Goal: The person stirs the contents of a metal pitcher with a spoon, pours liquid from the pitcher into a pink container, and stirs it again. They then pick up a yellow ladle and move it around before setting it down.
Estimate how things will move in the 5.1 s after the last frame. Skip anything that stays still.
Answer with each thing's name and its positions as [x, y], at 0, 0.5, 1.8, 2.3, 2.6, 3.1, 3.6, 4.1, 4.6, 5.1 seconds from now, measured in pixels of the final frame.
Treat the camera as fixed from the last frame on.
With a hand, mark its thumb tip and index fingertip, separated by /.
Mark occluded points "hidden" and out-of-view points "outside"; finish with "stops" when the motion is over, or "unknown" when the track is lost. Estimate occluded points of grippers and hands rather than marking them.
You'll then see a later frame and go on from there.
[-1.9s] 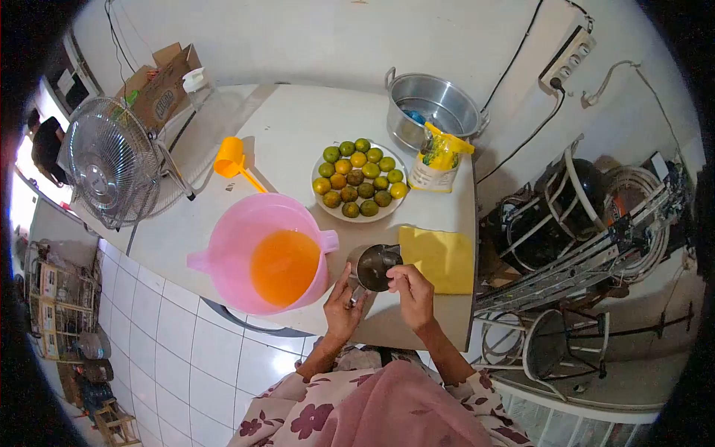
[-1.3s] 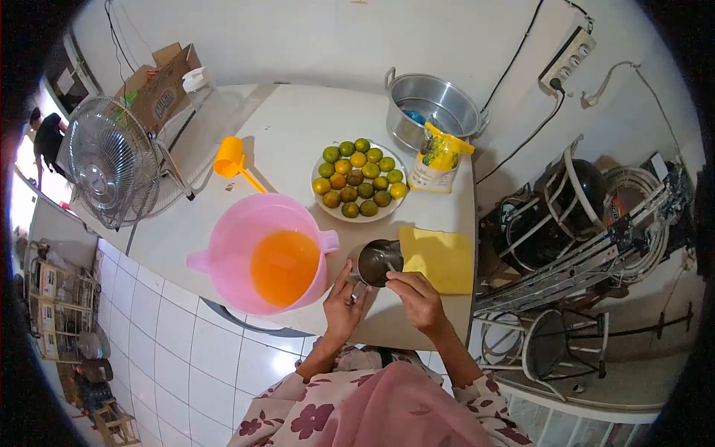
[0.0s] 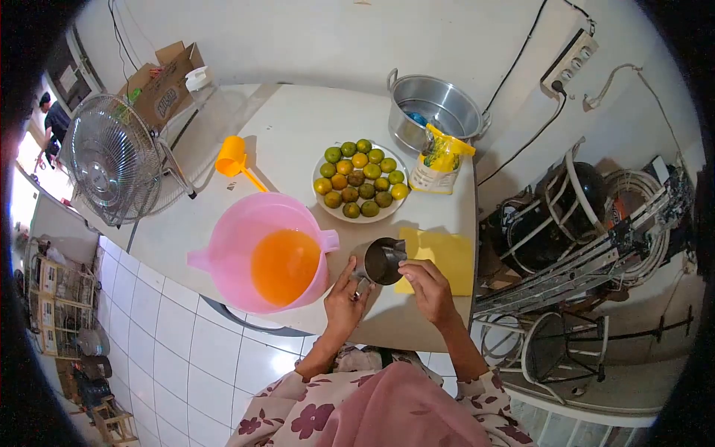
metal pitcher: [382, 263] [384, 263] [378, 263] [378, 263] [377, 263] [370, 263] stops
metal spoon: [394, 261] [390, 267] [389, 258] [388, 261] [386, 257] [380, 255] [377, 255] [377, 252] [373, 257] [371, 262]
left hand: [369, 288]/[359, 286] [369, 288]/[359, 285] [369, 288]/[359, 279] [369, 288]/[359, 279] [369, 289]/[359, 279] [366, 288]/[355, 270] stops
right hand: [410, 276]/[405, 269] [405, 285]/[401, 278] [399, 280]/[396, 274] [397, 281]/[394, 276] [398, 277]/[397, 272] [391, 270]/[392, 264] [388, 263]/[389, 260] [386, 253]/[389, 254] [383, 252]/[385, 254] [381, 254]/[380, 255]

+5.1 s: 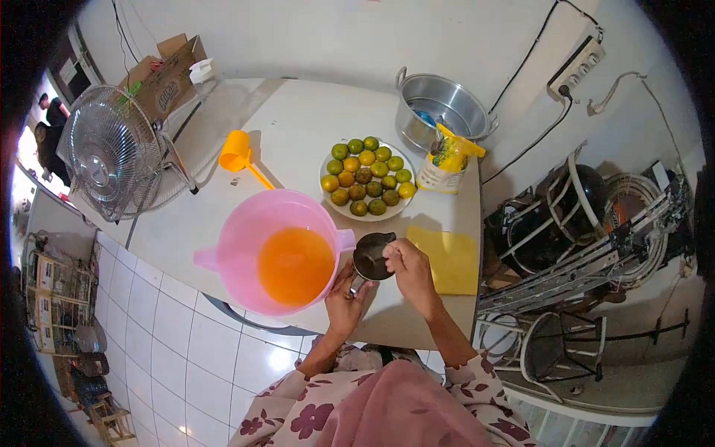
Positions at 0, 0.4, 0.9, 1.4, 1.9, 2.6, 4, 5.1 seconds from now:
metal spoon: [380, 259] [381, 261] [379, 254] [381, 252] [382, 250] [378, 256] [381, 256] [403, 264]
left hand: [371, 283]/[357, 266] [372, 284]/[356, 265] [364, 300]/[350, 282] [365, 300]/[352, 275] [367, 296]/[354, 276] [371, 285]/[357, 273] [369, 284]/[354, 273] [333, 343]/[337, 332]
right hand: [390, 251]/[389, 253] [389, 252]/[391, 253] [391, 247]/[390, 250] [392, 244]/[392, 245] [393, 244]/[394, 243] [385, 250]/[386, 250] [386, 247]/[388, 246] [437, 247]/[449, 230]

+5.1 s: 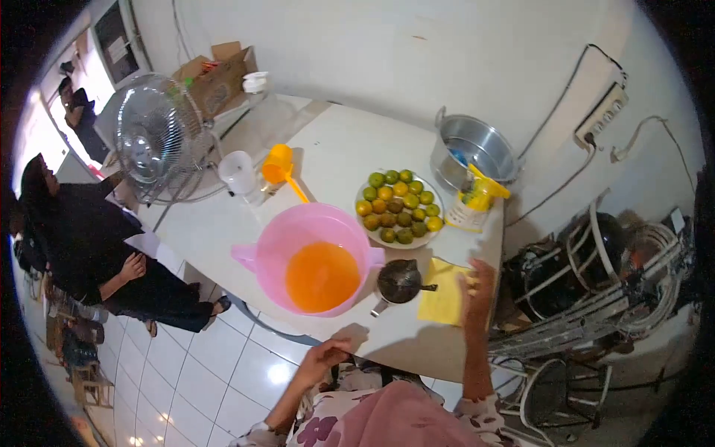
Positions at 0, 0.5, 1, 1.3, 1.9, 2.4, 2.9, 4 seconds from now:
tall translucent plastic cup: [240, 177] [240, 177] [234, 170] [237, 172] [176, 275] [287, 390] [398, 373] [433, 308]
left hand: [344, 356]/[349, 346] [242, 210]/[218, 199] [253, 182]/[220, 168] [253, 182]/[227, 168] [203, 286]/[163, 261] [321, 417]/[273, 358] [400, 402]/[384, 338] [387, 330]/[382, 318]
right hand: [457, 277]/[470, 263] [456, 371]/[480, 352] [314, 421]/[343, 415] [301, 424]/[324, 417] [243, 397]/[254, 380] [296, 441]/[303, 352] [376, 404]/[424, 343] [415, 333]/[451, 285]

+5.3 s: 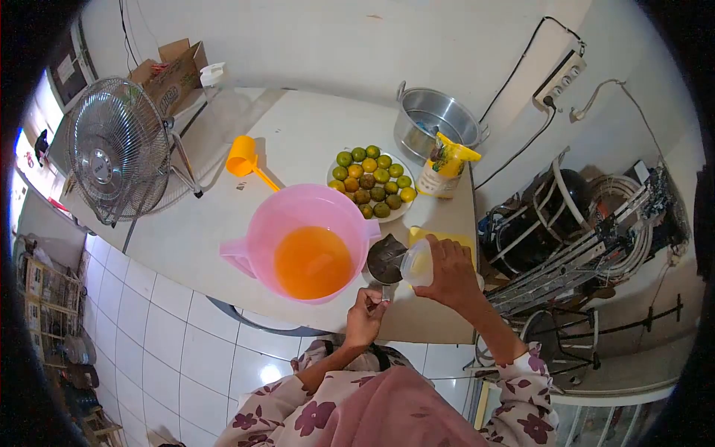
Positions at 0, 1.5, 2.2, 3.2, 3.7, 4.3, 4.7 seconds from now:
metal spoon: [395, 257] [395, 257] [395, 257] [395, 257] [395, 257] [395, 257] [409, 249]
tall translucent plastic cup: [430, 266] [438, 268] [443, 266] [441, 266] [479, 233] [444, 197] [444, 198]
left hand: [385, 303]/[376, 296] [385, 303]/[375, 301] [385, 303]/[375, 300] [386, 302]/[375, 300] [384, 303]/[376, 297] [389, 300]/[388, 306] [387, 296]/[391, 305]
right hand: [419, 290]/[432, 236] [419, 286]/[425, 233] [419, 282]/[417, 234] [414, 280]/[410, 234] [470, 240]/[497, 211] [434, 209]/[467, 182] [414, 251]/[417, 237]

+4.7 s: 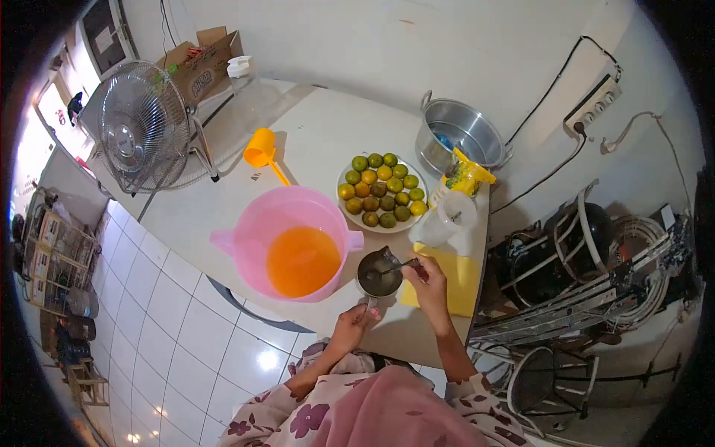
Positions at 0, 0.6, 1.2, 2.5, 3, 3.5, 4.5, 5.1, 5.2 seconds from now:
metal spoon: [399, 266] [384, 262] [382, 262] [388, 271] [388, 271] [386, 271] [383, 272] [382, 267] [385, 260]
right hand: [407, 268]/[413, 254] [392, 267]/[388, 261] [394, 259]/[391, 255] stops

